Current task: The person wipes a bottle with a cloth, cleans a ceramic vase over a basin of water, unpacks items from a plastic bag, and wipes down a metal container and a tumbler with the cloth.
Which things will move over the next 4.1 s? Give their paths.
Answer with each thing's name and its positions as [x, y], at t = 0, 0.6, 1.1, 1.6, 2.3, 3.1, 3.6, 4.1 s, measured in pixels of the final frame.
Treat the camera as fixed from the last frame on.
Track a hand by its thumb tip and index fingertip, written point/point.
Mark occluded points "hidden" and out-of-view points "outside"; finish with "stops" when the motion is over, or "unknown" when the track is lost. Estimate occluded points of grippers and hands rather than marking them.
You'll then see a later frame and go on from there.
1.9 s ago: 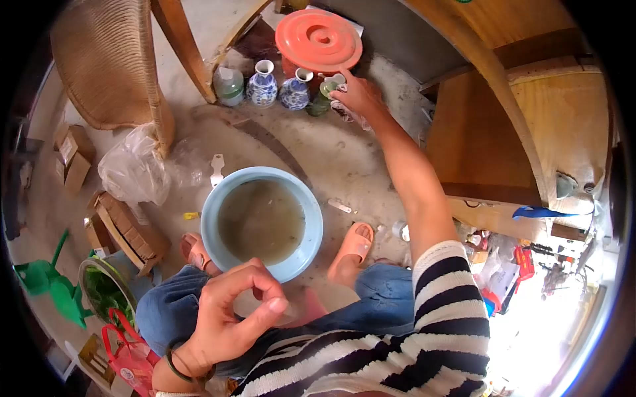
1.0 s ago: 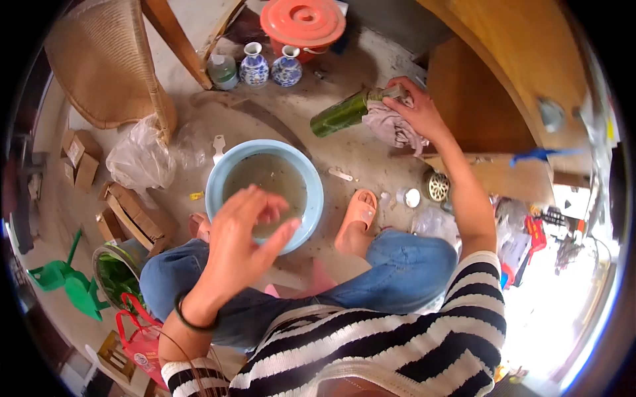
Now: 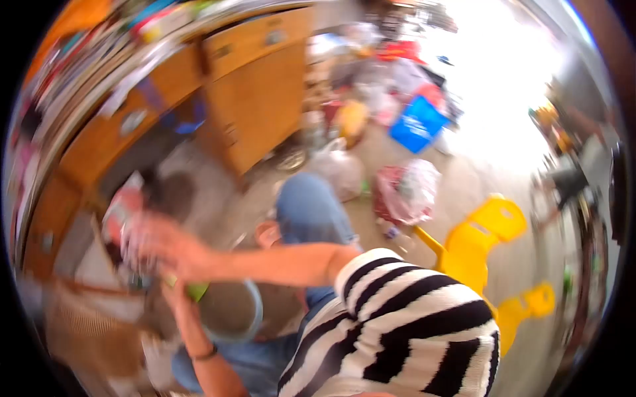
green pump bottle: [191, 286] [190, 276] [183, 272] [196, 279] [187, 280] [182, 276] [183, 287] [201, 307]
pale pink cloth: [139, 243] [196, 236] [171, 245] [167, 246] [203, 261] [195, 267] [199, 236] [214, 279]
left hand: [180, 271]/[168, 260] [191, 302]/[218, 283] [212, 267]/[174, 260] [219, 283]/[200, 267] [206, 284]/[190, 273] [203, 282]/[173, 277] [203, 292]/[192, 281] [191, 324]/[214, 294]
right hand: [161, 267]/[143, 252] [183, 232]/[176, 239] [161, 261]/[156, 229] [152, 235]/[150, 231] [196, 257]/[189, 246] [191, 273]/[179, 261] [187, 233]/[183, 220] [194, 281]/[174, 275]

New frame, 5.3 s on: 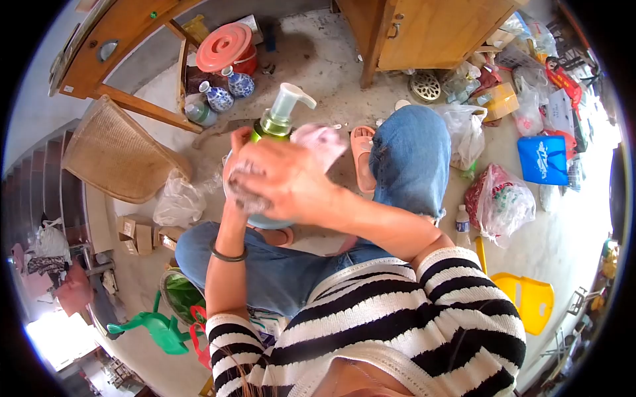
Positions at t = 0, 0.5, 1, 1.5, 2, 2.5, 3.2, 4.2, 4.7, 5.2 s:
green pump bottle: [270, 134] [260, 171] [257, 167] [266, 171] [261, 166] [255, 173] [217, 166] [235, 177] [192, 176] [232, 183]
pale pink cloth: [303, 151] [296, 109] [343, 115] [295, 121] [289, 111] [260, 122] [270, 127] [280, 86] [284, 195] [277, 105]
left hand: [275, 162]/[248, 134] [277, 178]/[275, 157] [278, 180]/[254, 151] [285, 184]/[254, 150] [283, 178]/[261, 149] [260, 170]/[259, 153] [165, 165]/[206, 121] [170, 158]/[241, 138] [129, 179]/[159, 124] [174, 170]/[209, 147]
right hand: [249, 190]/[242, 175] [285, 97]/[283, 91] [328, 100]/[326, 92] [271, 123]/[265, 112] [276, 111]/[271, 95] [253, 135]/[249, 107] [273, 148]/[266, 101] [283, 99]/[282, 72] [275, 200]/[274, 179] [243, 134]/[222, 104]

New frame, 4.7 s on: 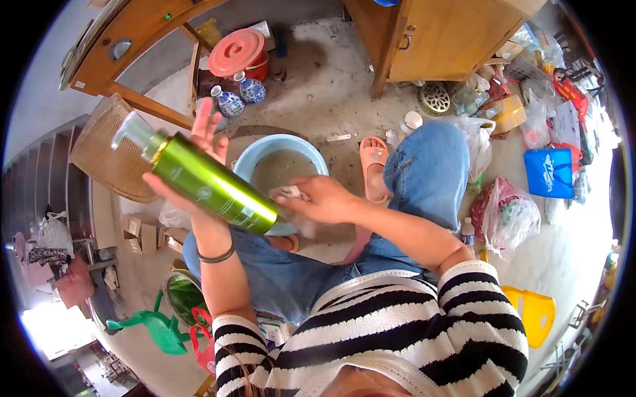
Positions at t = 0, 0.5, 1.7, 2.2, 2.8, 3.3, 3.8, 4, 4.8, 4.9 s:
green pump bottle: [204, 181] [242, 190] [228, 160] [200, 175] [209, 164] [215, 144] [231, 173] [211, 178] [184, 173] [174, 178]
pale pink cloth: [293, 203] [290, 115] [240, 139] [296, 198] [281, 161] [254, 171] [254, 134] [282, 171] [263, 207] [260, 212]
left hand: [139, 180]/[172, 128] [185, 174]/[221, 153] [209, 140]/[215, 126] [133, 175]/[165, 137] [141, 183]/[181, 129] [176, 156]/[211, 134] [227, 164]/[210, 139] [184, 179]/[186, 139] [141, 178]/[152, 158] [130, 188]/[145, 167]
right hand: [284, 208]/[283, 188] [255, 141]/[236, 111] [228, 161]/[228, 111] [284, 198]/[279, 171] [263, 181]/[261, 147] [251, 204]/[209, 192] [243, 143]/[246, 132] [267, 171]/[270, 167] [253, 194]/[250, 180] [264, 221]/[251, 199]

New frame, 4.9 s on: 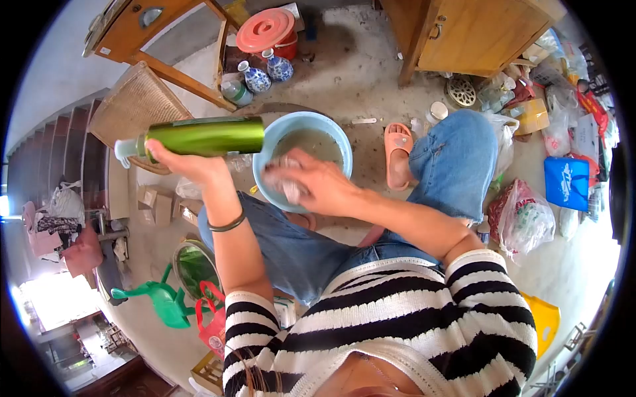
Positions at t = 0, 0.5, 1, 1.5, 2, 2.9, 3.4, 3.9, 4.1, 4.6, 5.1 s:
green pump bottle: [199, 137] [203, 150] [227, 129] [242, 145] [204, 141] hidden hidden hidden hidden hidden hidden
pale pink cloth: [284, 179] [286, 183] [303, 138] [239, 93] [299, 186] [324, 114] [310, 88] [332, 75] [333, 64] [333, 73] [345, 65]
left hand: [152, 143]/[169, 125] [149, 152]/[174, 123] [174, 128]/[212, 102] [197, 141]/[213, 104] [175, 165]/[193, 110] unknown
right hand: [288, 188]/[277, 165] [263, 136]/[255, 152] [286, 168]/[291, 121] [229, 110]/[219, 79] [288, 183]/[293, 192] [322, 114]/[305, 110] [310, 94]/[297, 83] [334, 41]/[326, 51] [350, 27]/[330, 37] [333, 52]/[330, 50] [351, 53]/[348, 49]

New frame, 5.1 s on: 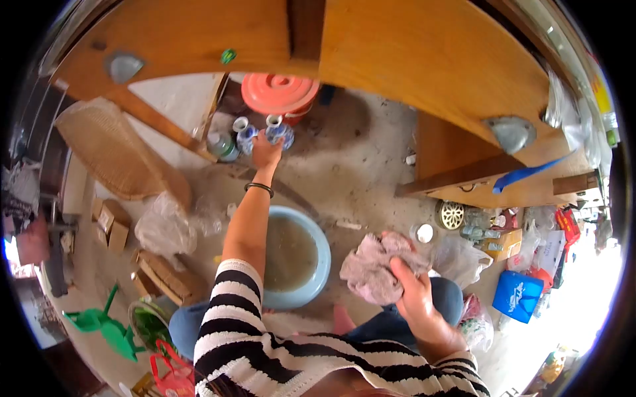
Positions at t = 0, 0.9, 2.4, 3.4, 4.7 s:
pale pink cloth: [380, 268] [429, 296] [330, 330] [311, 330] [300, 327]
blue and white ceramic vase: [279, 134] [324, 247] [265, 289] [293, 305] [284, 323]
left hand: [283, 138]/[264, 131] [325, 222]/[328, 204] [214, 280]/[229, 286] [234, 332]/[262, 280] [272, 310]/[275, 293]
right hand: [394, 261]/[389, 236] [420, 315]/[452, 255] [317, 341]/[324, 339] [353, 287]/[317, 270] [299, 340]/[308, 305]

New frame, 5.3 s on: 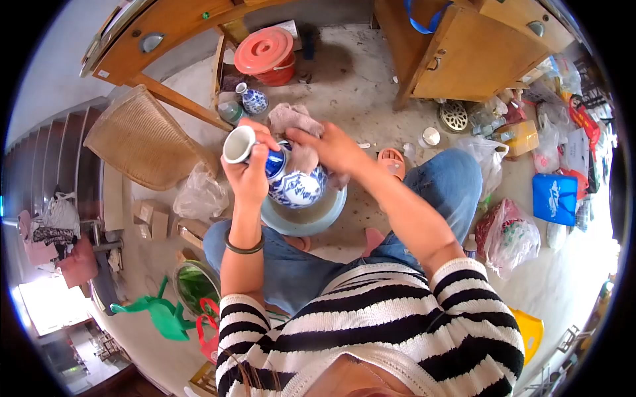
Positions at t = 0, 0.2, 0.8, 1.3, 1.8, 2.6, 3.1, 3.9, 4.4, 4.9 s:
pale pink cloth: [300, 137] [318, 167] [289, 157] [314, 165] [319, 150] [301, 150] [351, 77] [309, 116] [299, 186] [327, 117]
blue and white ceramic vase: [290, 179] [284, 175] [272, 178] [269, 169] [267, 150] [263, 166] [281, 180] [276, 180] [243, 167] [285, 216]
left hand: [264, 142]/[271, 144] [215, 157]/[250, 148] [244, 128]/[253, 110] [237, 153]/[240, 118] [224, 121]/[236, 120] [217, 158]/[228, 102] [216, 158]/[248, 105] [288, 164]/[279, 145] [284, 150]/[274, 145] [313, 205]/[312, 189]
right hand: [291, 139]/[295, 132] [307, 141]/[286, 151] [289, 187]/[288, 148] [302, 132]/[289, 139] [315, 131]/[308, 127] [295, 134]/[299, 130] [347, 73]/[368, 51] [293, 98]/[302, 84] [290, 181]/[281, 151] [339, 189]/[316, 192]

